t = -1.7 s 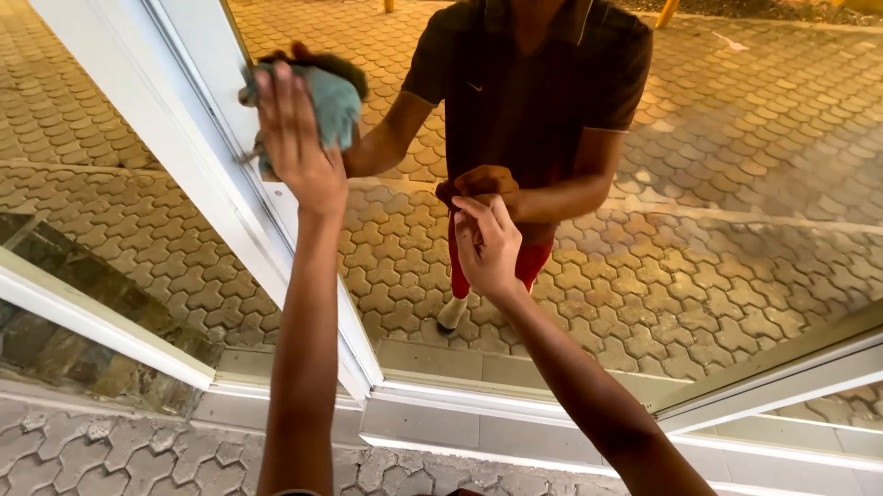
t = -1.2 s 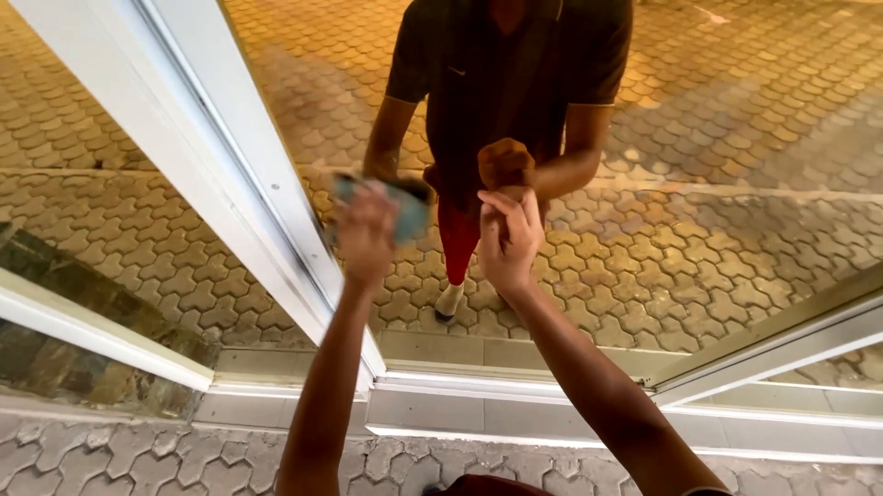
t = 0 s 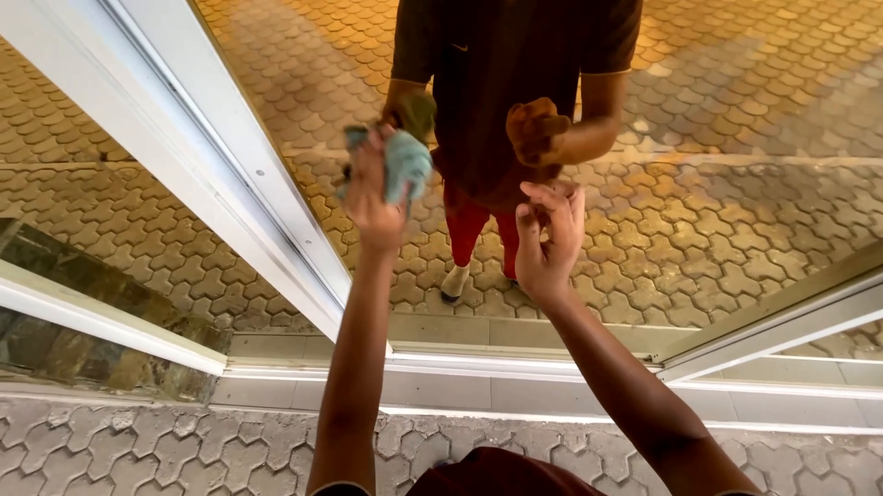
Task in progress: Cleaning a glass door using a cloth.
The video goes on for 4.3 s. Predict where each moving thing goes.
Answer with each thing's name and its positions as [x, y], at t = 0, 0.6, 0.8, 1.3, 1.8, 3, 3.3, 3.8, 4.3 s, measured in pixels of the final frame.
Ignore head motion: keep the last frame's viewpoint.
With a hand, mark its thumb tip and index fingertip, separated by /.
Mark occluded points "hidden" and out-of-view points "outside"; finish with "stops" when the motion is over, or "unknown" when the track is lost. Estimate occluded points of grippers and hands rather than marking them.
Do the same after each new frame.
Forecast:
teal cleaning cloth: [393, 163] [322, 90] [453, 152] [461, 84] [378, 51] [510, 19] [593, 222] [486, 305] [394, 191]
left hand: [411, 180]/[383, 141] [339, 102]/[291, 79] [445, 161]/[439, 129] [462, 90]/[401, 79] [407, 56]/[344, 47] [534, 45]/outside [618, 232]/[643, 222] [483, 272]/[462, 279] [376, 323]/[363, 312]
right hand: [529, 200]/[520, 184] [560, 198]/[581, 169] [569, 189]/[597, 157] [574, 224]/[597, 173] [652, 234]/[660, 205] [658, 222]/[646, 209] [657, 260]/[647, 241] [491, 305]/[490, 298] [396, 210]/[374, 191]

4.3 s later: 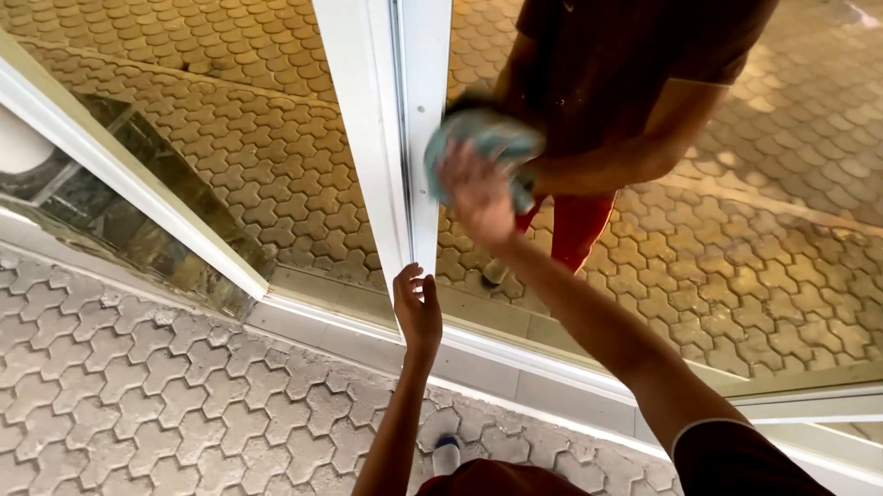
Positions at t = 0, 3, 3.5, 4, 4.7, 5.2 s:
teal cleaning cloth: [480, 152] [618, 185] [449, 242] [444, 225] [423, 122] [451, 129]
left hand: [428, 279]/[417, 267] [427, 254]/[413, 222] [431, 234]/[415, 200] [439, 258]/[437, 232] [423, 141]/[410, 110] [448, 136]/[460, 114]
right hand: [477, 171]/[462, 147] [582, 212]/[597, 211] [454, 255]/[447, 252] [450, 242]/[437, 234] [522, 202]/[531, 183] [603, 166]/[618, 147]

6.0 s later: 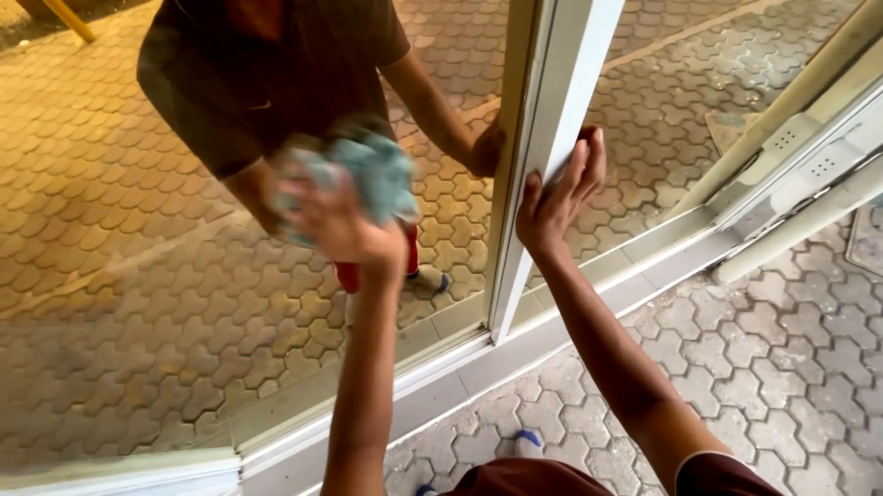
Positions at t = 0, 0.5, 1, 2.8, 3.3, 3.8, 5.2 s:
teal cleaning cloth: [359, 183] [438, 158] [470, 275] [370, 296] [362, 344] [296, 331] [308, 352]
left hand: [365, 187]/[321, 172] [442, 176]/[421, 142] [471, 288]/[480, 271] [294, 405]/[241, 401] [292, 413]/[245, 401] [295, 417]/[245, 411] [301, 453]/[248, 456]
right hand: [532, 176]/[588, 141] [537, 189]/[578, 143] [540, 201]/[563, 160] [398, 282]/[378, 278] [370, 345]/[345, 347] [335, 310]/[306, 323] [320, 338]/[295, 342]

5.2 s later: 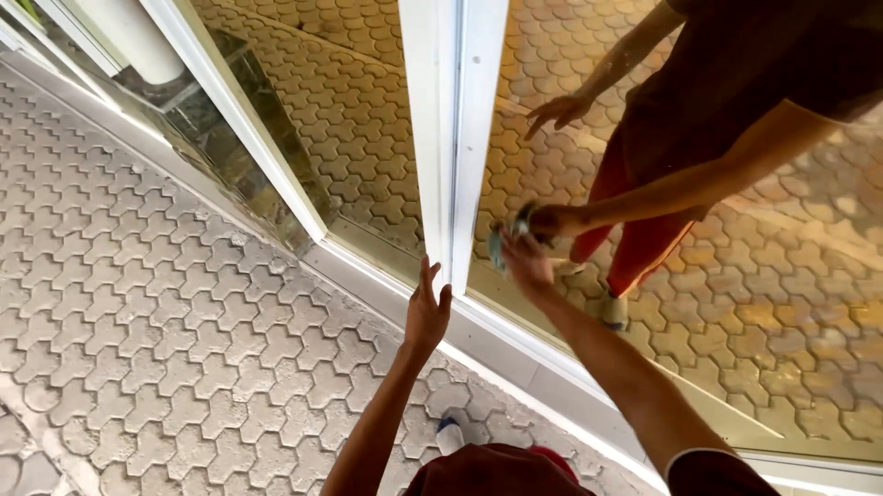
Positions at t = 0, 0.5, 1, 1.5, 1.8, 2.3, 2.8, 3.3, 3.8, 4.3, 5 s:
teal cleaning cloth: [504, 245] [502, 26] [465, 177] [475, 205] [510, 74] [482, 227] [493, 204] [563, 186] [565, 219] [572, 183] [594, 209]
left hand: [448, 290]/[426, 257] [441, 258]/[417, 227] [456, 223]/[442, 196] [434, 208]/[423, 174] [442, 211]/[435, 178] [453, 224]/[455, 199] [476, 230]/[481, 217] [488, 233]/[493, 212] [488, 241]/[490, 202] [497, 236]/[497, 198] [496, 231]/[492, 188]
right hand: [518, 247]/[505, 231] [576, 30]/outside [499, 155]/[488, 145] [487, 199]/[499, 178] [535, 39]/[576, 0] [488, 214]/[496, 195] [490, 160]/[491, 157] [588, 188]/[616, 180] [538, 226]/[556, 206] [540, 186]/[561, 167] [560, 204]/[607, 182]

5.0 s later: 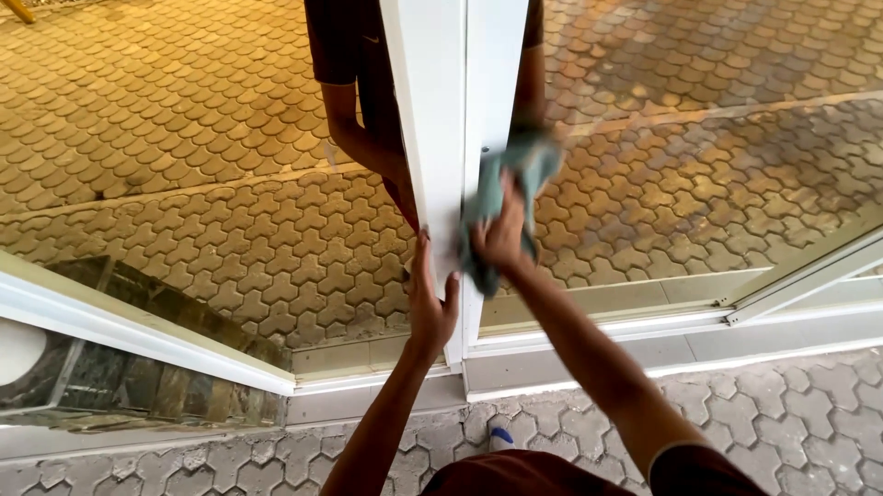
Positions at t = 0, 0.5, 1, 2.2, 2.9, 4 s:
teal cleaning cloth: [505, 200] [486, 139] [496, 145] [487, 214] [420, 127] [414, 248]
left hand: [450, 271]/[423, 237] [443, 277]/[415, 243] [408, 273]/[392, 243] [378, 260]/[364, 231] [380, 263]/[370, 235] [373, 298]/[373, 283]
right hand: [475, 212]/[501, 173] [455, 153]/[486, 101] [460, 164]/[474, 136] [463, 212]/[468, 190] [389, 140]/[426, 100] [404, 257]/[395, 237]

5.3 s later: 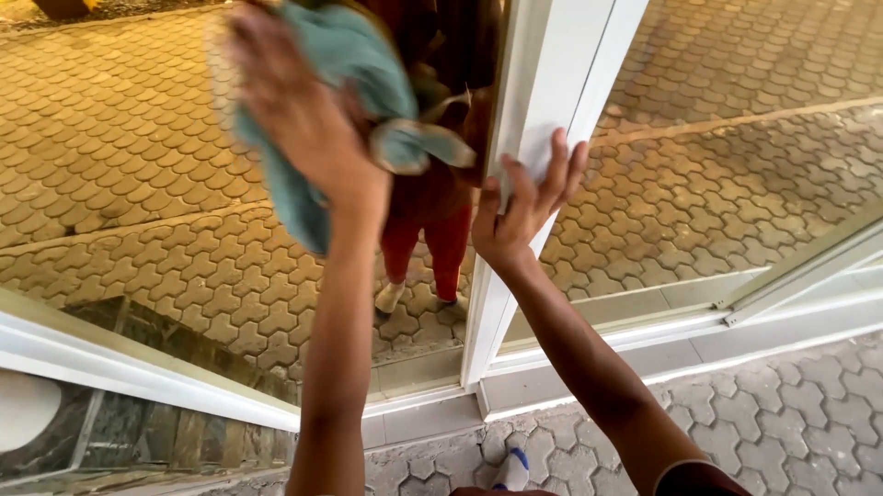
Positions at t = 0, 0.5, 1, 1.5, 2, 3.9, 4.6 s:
teal cleaning cloth: [338, 110] [362, 277] [422, 304] [380, 102] [288, 114] [223, 370] outside
left hand: [326, 74]/[286, 31] [337, 262]/[350, 232] [417, 309]/[442, 284] [312, 66]/[266, 28] [229, 95]/[177, 67] [211, 474]/[139, 483] outside
right hand: [491, 182]/[501, 158] [508, 210]/[513, 182] [478, 287]/[463, 280] [481, 289]/[472, 286] [496, 297]/[484, 289] [189, 370]/[136, 377] outside

